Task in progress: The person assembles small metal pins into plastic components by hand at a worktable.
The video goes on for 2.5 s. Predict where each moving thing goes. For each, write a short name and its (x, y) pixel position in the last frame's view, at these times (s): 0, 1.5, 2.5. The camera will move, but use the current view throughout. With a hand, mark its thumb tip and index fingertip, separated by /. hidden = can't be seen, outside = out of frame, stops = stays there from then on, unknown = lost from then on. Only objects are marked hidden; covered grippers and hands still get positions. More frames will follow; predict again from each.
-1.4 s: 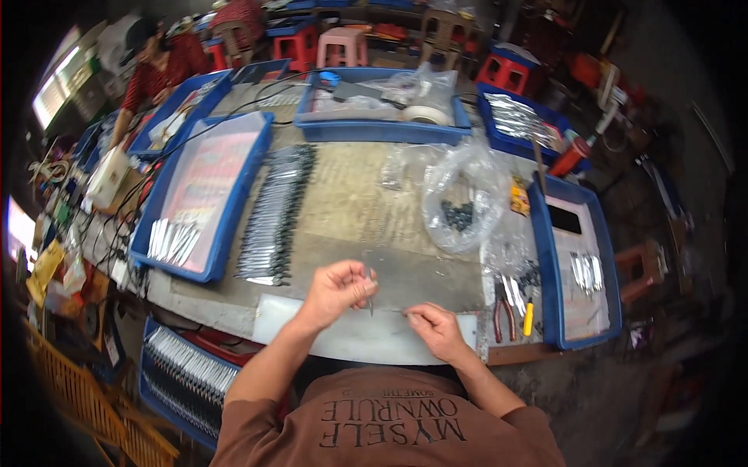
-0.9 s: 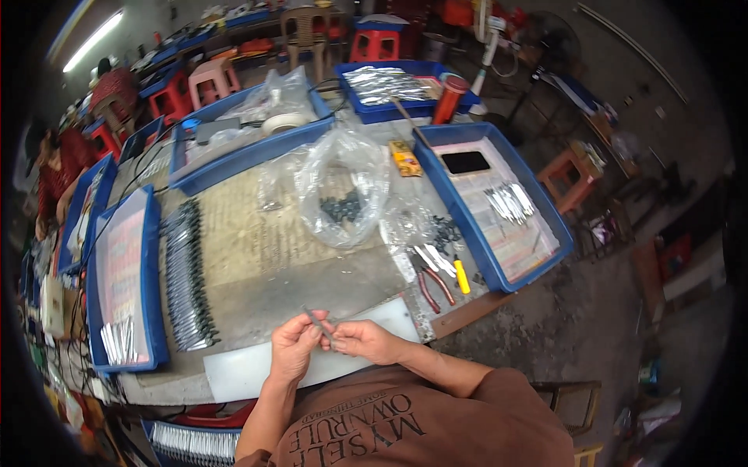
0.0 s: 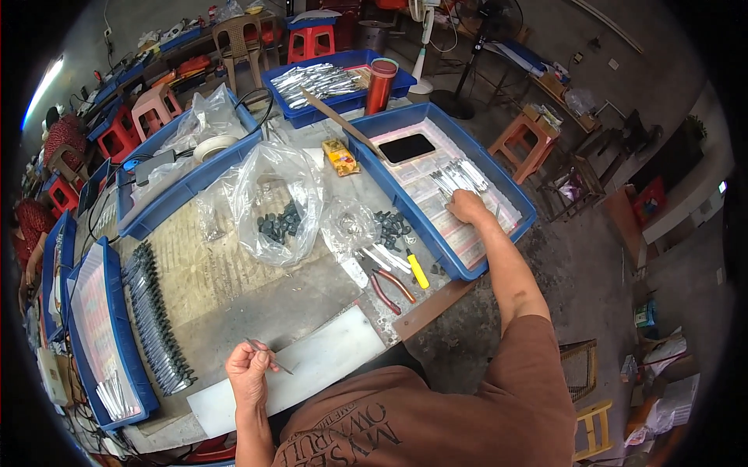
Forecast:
slim metal tweezer blade: (269, 356) (308, 344) (311, 345)
left hand: (264, 349)/(261, 348) (305, 337)/(306, 338) (308, 337)/(310, 337)
right hand: (449, 206)/(456, 204) (320, 344)/(320, 341) (320, 345)/(318, 343)

